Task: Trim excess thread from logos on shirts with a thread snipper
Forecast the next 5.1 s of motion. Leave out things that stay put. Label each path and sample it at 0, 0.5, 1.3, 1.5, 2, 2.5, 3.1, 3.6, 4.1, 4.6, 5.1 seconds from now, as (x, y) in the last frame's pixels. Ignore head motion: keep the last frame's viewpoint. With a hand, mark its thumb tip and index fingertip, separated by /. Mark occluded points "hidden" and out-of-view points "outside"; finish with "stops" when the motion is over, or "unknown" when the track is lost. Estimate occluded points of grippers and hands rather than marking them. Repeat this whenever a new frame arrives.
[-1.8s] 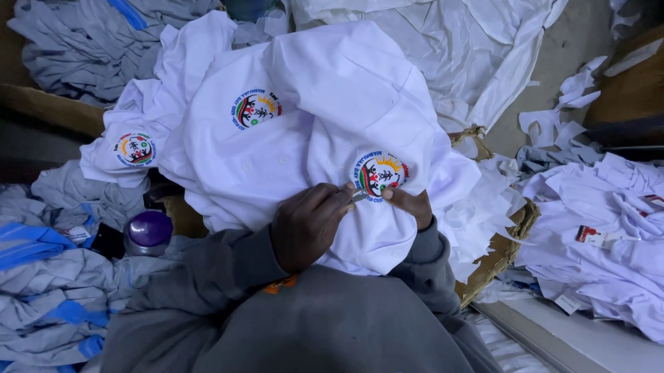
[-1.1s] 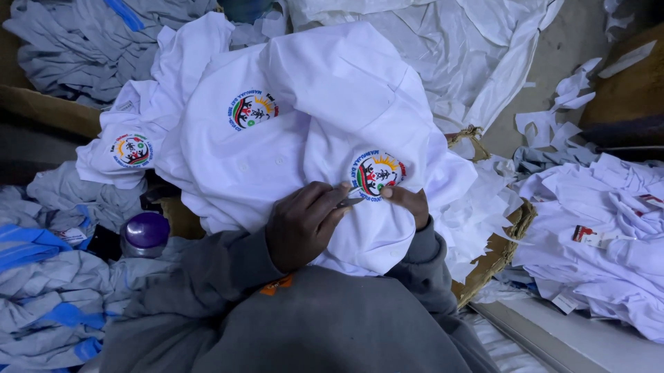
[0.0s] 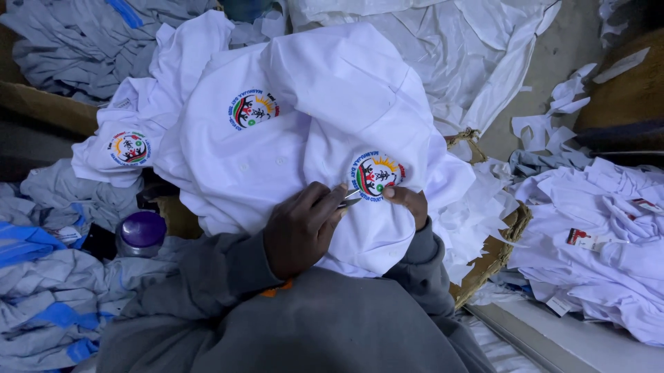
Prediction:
metal thread snipper: (349, 198) (353, 199) (349, 193) (325, 182) (281, 161) (226, 135) (268, 210) (293, 191) (286, 203) (310, 206) (330, 208)
white shirt with colorful round logo: (361, 151) (363, 152) (363, 151) (363, 152) (367, 156) (371, 166) (370, 163) (368, 164) (369, 163) (371, 161) (370, 153)
left hand: (342, 210)/(347, 194) (345, 206)/(352, 197) (344, 198)/(349, 191) (332, 185)/(334, 172) (299, 158)/(312, 124) (262, 134)/(256, 96) (320, 215)/(324, 215) (330, 177)/(328, 186) (326, 202)/(325, 206) (335, 181)/(333, 186) (331, 198)/(348, 180)
right hand: (375, 194)/(362, 171) (377, 190)/(360, 168) (379, 190)/(358, 171) (382, 188)/(359, 169) (390, 203)/(361, 179) (391, 213)/(359, 192) (387, 200)/(352, 187) (387, 190)/(351, 180) (383, 187)/(344, 181) (391, 198)/(372, 150) (390, 193)/(373, 158)

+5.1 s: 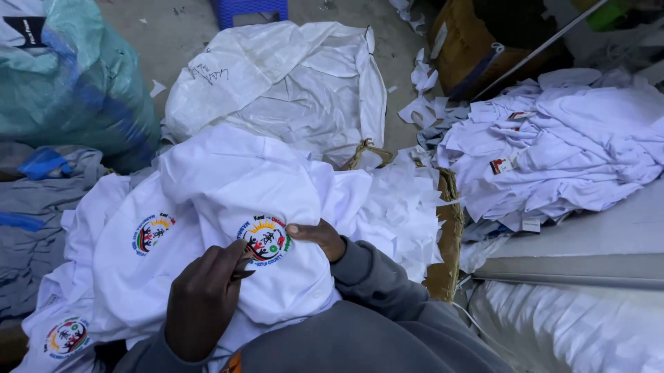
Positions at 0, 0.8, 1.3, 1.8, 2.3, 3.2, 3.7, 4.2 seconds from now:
metal thread snipper: (241, 271) hidden hidden (131, 253) (181, 255) (269, 258) (265, 279) (187, 252)
white shirt with colorful round logo: (257, 212) (257, 213) (247, 225) (272, 199) (255, 218) (261, 212) (260, 213) (255, 215)
left hand: (239, 264)/(241, 243) (242, 262)/(248, 263) (232, 274)/(227, 286) (136, 266)/(138, 268) (182, 224)/(162, 199) (272, 265)/(264, 228) (272, 260)/(274, 244) (224, 247)/(234, 249)
right hand: (289, 231)/(266, 214) (288, 230)/(259, 221) (293, 269)/(285, 241) (313, 212)/(286, 203) (292, 230)/(256, 232) (298, 210)/(270, 206) (299, 212)/(271, 205) (286, 219)/(271, 196)

